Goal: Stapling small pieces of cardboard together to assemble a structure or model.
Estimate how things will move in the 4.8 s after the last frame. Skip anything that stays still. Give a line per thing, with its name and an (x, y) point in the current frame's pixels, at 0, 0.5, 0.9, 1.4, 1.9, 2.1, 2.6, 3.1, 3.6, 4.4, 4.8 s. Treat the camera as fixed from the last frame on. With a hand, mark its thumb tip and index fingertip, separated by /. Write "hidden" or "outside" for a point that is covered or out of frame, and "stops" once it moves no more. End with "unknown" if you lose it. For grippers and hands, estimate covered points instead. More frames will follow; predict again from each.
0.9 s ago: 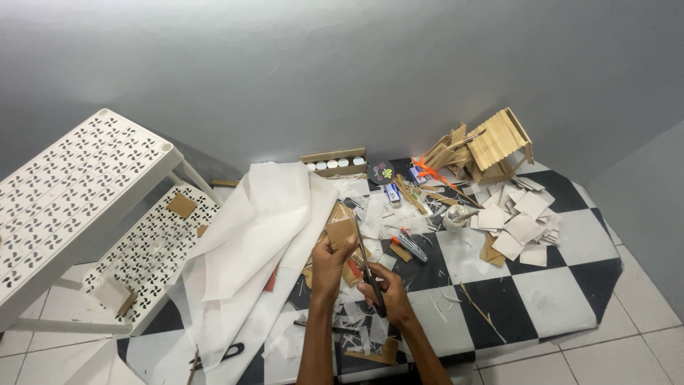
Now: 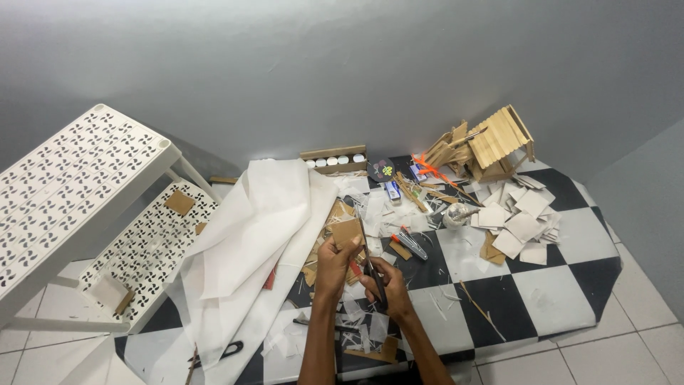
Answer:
black-handled scissors: (370, 263) (378, 254) stops
paper-covered cardboard square: (346, 234) (347, 234) (351, 231) (380, 237) (419, 245) (463, 251) (503, 211) (529, 217) stops
left hand: (356, 239)/(357, 237) (359, 240)/(354, 232) (343, 235)/(351, 230) (375, 253)/(376, 223) (413, 253)/(411, 246) (442, 262)/(443, 255) (476, 257)/(485, 237) (453, 262)/(458, 247) (390, 268)/(394, 258) (319, 254)/(302, 238) (314, 258)/(300, 242)
right hand: (360, 280)/(360, 263) (369, 265)/(379, 252) (387, 267)/(388, 254) (384, 245)/(382, 237) (423, 257)/(427, 245) (466, 266)/(471, 258) (499, 224)/(511, 222) (410, 264)/(406, 260) (384, 246)/(384, 247) (380, 251)/(387, 233) (379, 251)/(386, 234)

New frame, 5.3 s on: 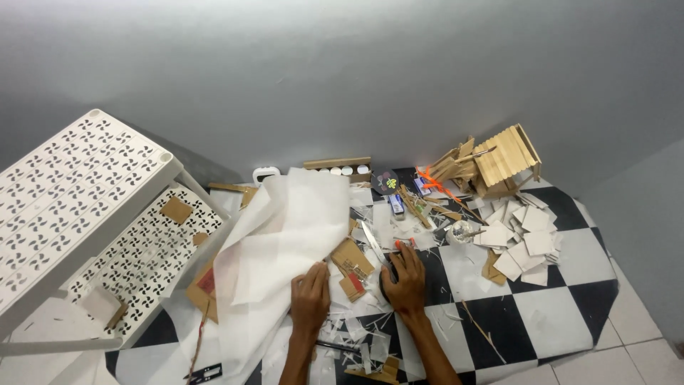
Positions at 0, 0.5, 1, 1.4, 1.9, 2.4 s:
large white paper sheet: (280, 244) (295, 247) (326, 282) (317, 278) (324, 275) (322, 272)
left hand: (327, 276)/(325, 264) (304, 257)/(294, 243) (363, 307)/(371, 296) (333, 306)/(324, 282) (315, 294)/(304, 282) (310, 299)/(284, 280)
right hand: (385, 268)/(391, 253) (383, 266)/(389, 257) (378, 273)/(385, 259) (372, 255)/(374, 272) (379, 235)/(381, 234) (348, 260)/(362, 220)

